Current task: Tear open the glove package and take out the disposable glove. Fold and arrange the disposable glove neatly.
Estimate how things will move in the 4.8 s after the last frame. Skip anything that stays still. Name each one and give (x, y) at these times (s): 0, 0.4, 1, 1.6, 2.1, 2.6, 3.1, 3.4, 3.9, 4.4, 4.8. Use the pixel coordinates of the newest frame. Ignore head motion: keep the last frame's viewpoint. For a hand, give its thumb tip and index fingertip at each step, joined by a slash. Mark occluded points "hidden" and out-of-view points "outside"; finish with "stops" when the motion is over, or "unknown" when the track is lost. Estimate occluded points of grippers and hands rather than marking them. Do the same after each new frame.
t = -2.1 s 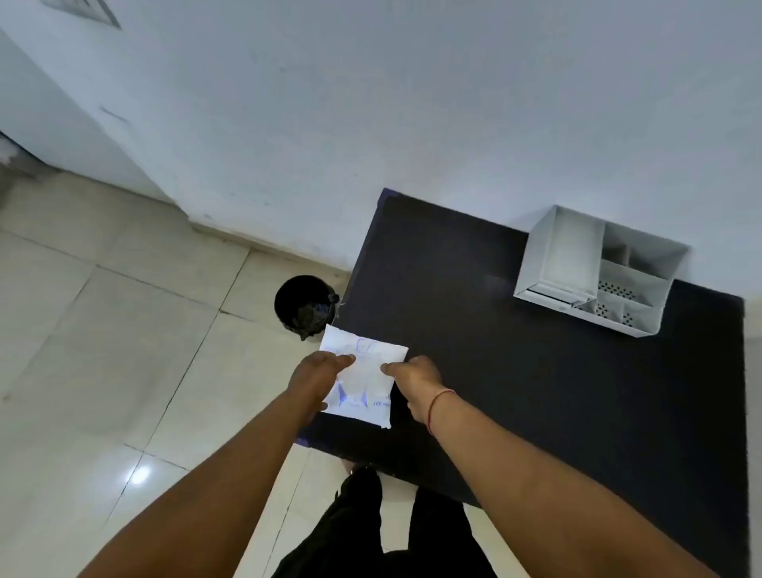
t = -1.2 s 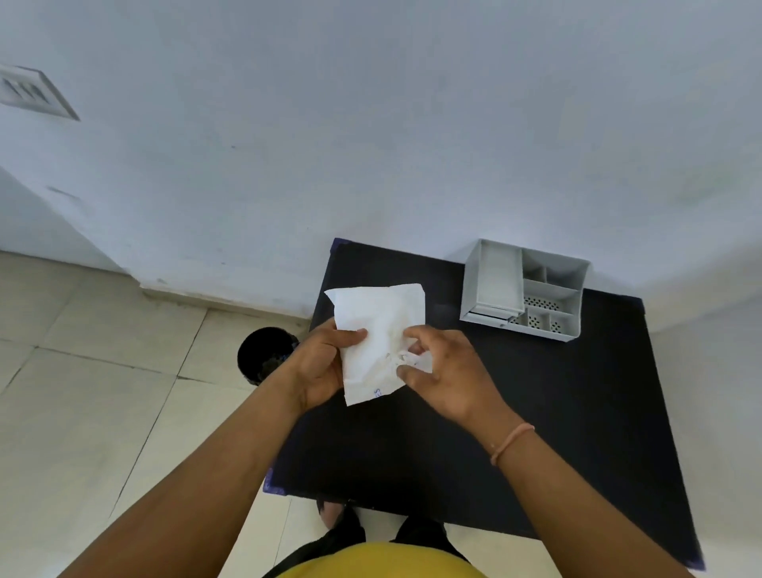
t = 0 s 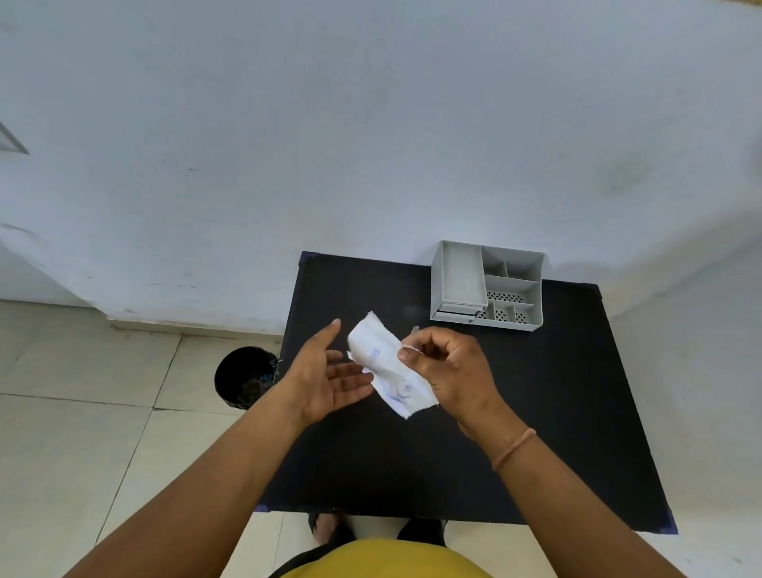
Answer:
white glove package with blue print: (391, 366) (405, 413) (396, 392) (379, 407) (382, 375) (416, 379) (431, 387) (429, 390) (347, 413) (369, 407) (369, 407)
bunch of translucent white disposable gloves: hidden hidden hidden hidden hidden hidden hidden hidden (520, 367) (493, 385) (483, 407)
left hand: (352, 328)/(358, 354) (414, 368)/(418, 370) (377, 360)/(383, 359) (382, 340)/(381, 351) (367, 358)/(373, 350) (396, 359)/(403, 349) (386, 327)/(407, 350) (388, 335)/(397, 359) (331, 369)/(320, 383) (440, 319)/(455, 354) (468, 393)/(479, 387)
right hand: (403, 354)/(403, 352) (413, 379)/(402, 364) (429, 384)/(422, 368) (397, 414)/(387, 397) (441, 383)/(429, 360) (474, 388)/(457, 374) (484, 382)/(462, 368) (484, 383)/(462, 377) (551, 362)/(538, 348) (521, 371)/(499, 359) (531, 411)/(515, 381)

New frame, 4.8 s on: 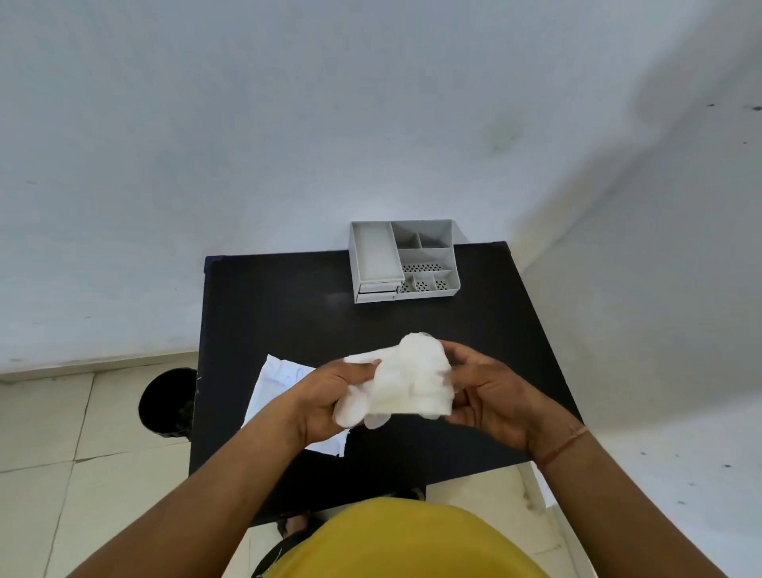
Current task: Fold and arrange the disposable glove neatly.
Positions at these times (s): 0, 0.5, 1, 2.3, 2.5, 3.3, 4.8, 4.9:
bunch of translucent white disposable gloves: (398, 380) (446, 366) (472, 372) (484, 357) (483, 359) (483, 367) (437, 349) (429, 348)
left hand: (381, 370)/(394, 362) (420, 385)/(437, 361) (466, 382)/(469, 363) (471, 364)/(462, 344) (470, 367)/(471, 357) (478, 371)/(469, 360) (441, 364)/(430, 349) (430, 365)/(419, 348)
right hand: (439, 374)/(424, 349) (475, 378)/(463, 320) (477, 367)/(475, 317) (488, 348)/(476, 326) (486, 354)/(470, 333) (487, 355)/(473, 327) (457, 363)/(446, 354) (449, 359)/(438, 349)

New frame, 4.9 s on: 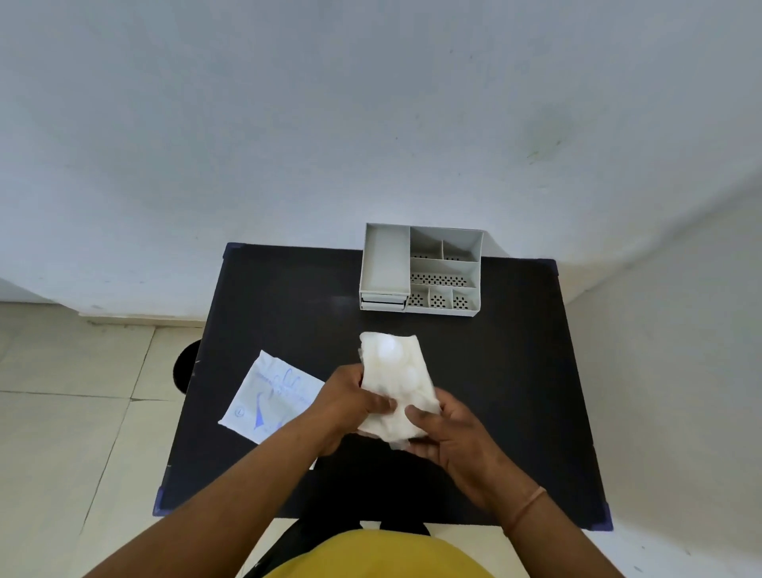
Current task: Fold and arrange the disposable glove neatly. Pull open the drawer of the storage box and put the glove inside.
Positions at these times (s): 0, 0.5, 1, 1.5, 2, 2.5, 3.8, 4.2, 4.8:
bunch of translucent white disposable gloves: (396, 387) (388, 364) (411, 371) (429, 369) (423, 362) (419, 365) (411, 361) (401, 351) (387, 340)
small grey lower drawer: (382, 306) (382, 306) (384, 305) (385, 307) (382, 328) (383, 306) hidden hidden hidden
small grey upper drawer: (383, 298) (383, 298) (383, 298) (383, 298) (383, 298) (383, 298) (381, 302) (376, 303) (373, 284)
left hand: (395, 407)/(391, 383) (354, 311)/(368, 342) (382, 311)/(382, 311) (375, 312)/(374, 306) (368, 362)/(369, 360) (379, 313)/(378, 307) (375, 325)/(376, 325) (371, 338)/(368, 339) (367, 312)/(372, 327)
right hand: (410, 408)/(405, 391) (395, 394)/(397, 373) (419, 402)/(418, 382) (439, 400)/(436, 381) (433, 390)/(430, 371) (430, 394)/(426, 377) (421, 390)/(419, 370) (412, 380)/(410, 362) (395, 366)/(395, 350)

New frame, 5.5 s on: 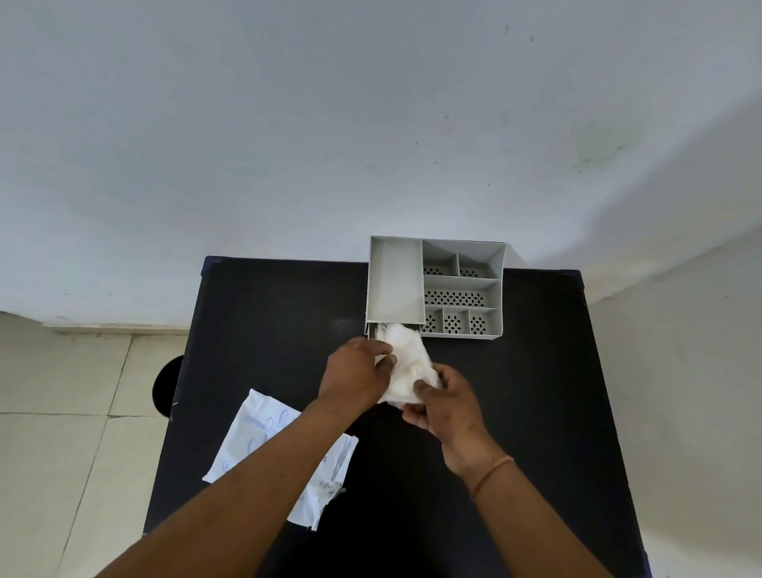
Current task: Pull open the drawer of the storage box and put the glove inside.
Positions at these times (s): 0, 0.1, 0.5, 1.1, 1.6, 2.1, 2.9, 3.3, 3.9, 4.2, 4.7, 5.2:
bunch of translucent white disposable gloves: (405, 364) (403, 361) (399, 355) (395, 352) (392, 346) (388, 344) (377, 344) (386, 342) (393, 358) (380, 356) (392, 359) (394, 344)
small grey upper drawer: (392, 340) (392, 340) (392, 340) (392, 340) (393, 356) (392, 356) (391, 353) (392, 353) (395, 364) (392, 364) (391, 365) (394, 351)
left hand: (391, 357)/(389, 346) (390, 360)/(385, 343) (379, 361)/(383, 334) (381, 361)/(374, 357) (369, 396)/(373, 375) (371, 394)/(371, 385) (371, 386)/(370, 383) (365, 394)/(365, 389) (372, 410)/(370, 408) (372, 406)/(366, 407) (372, 402)/(379, 393) (377, 376)/(389, 357)
right hand: (417, 381)/(418, 367) (415, 374)/(415, 362) (415, 364)/(414, 340) (417, 365)/(421, 355) (394, 386)/(393, 351) (393, 389)/(389, 347) (388, 389)/(384, 328) (394, 391)/(382, 343) (409, 413)/(402, 383) (383, 377)/(383, 327) (420, 396)/(412, 363) (423, 374)/(413, 367)

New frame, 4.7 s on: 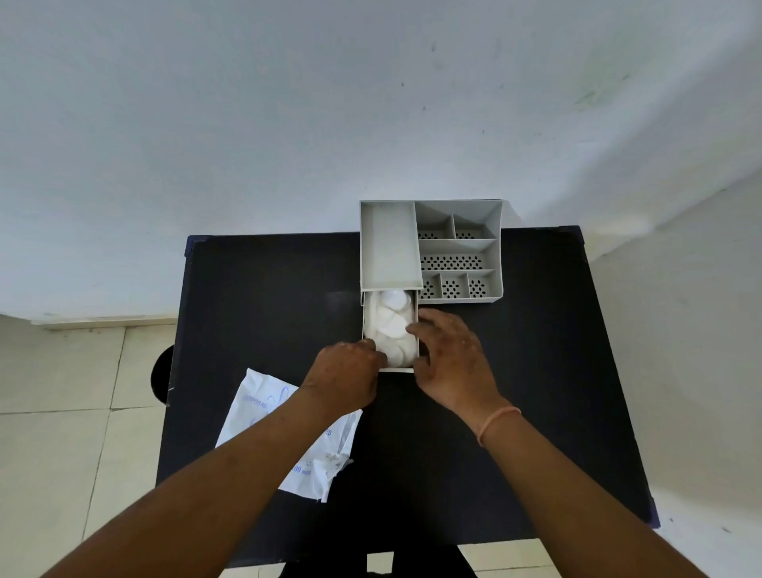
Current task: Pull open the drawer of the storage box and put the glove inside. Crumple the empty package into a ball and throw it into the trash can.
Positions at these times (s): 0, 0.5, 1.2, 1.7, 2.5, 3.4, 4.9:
white glove package with blue print: (287, 434) (287, 434) (287, 434) (287, 434) (272, 446) outside (83, 361)
bunch of translucent white disposable gloves: (391, 327) (392, 312) (391, 295) hidden hidden hidden hidden
small grey upper drawer: (391, 331) (391, 318) (391, 299) (389, 296) (390, 293) (390, 293) hidden
left hand: (373, 371)/(380, 362) (376, 345)/(388, 325) (364, 307)/(361, 301) (364, 306)/(358, 294) (276, 443)/(259, 417) outside/(87, 562) (77, 370)/(84, 375)
right hand: (422, 362)/(412, 329) (424, 340)/(413, 334) (417, 306)/(417, 299) (411, 298)/(418, 290) (308, 438)/(323, 416) outside/(37, 566) (130, 374)/(128, 367)

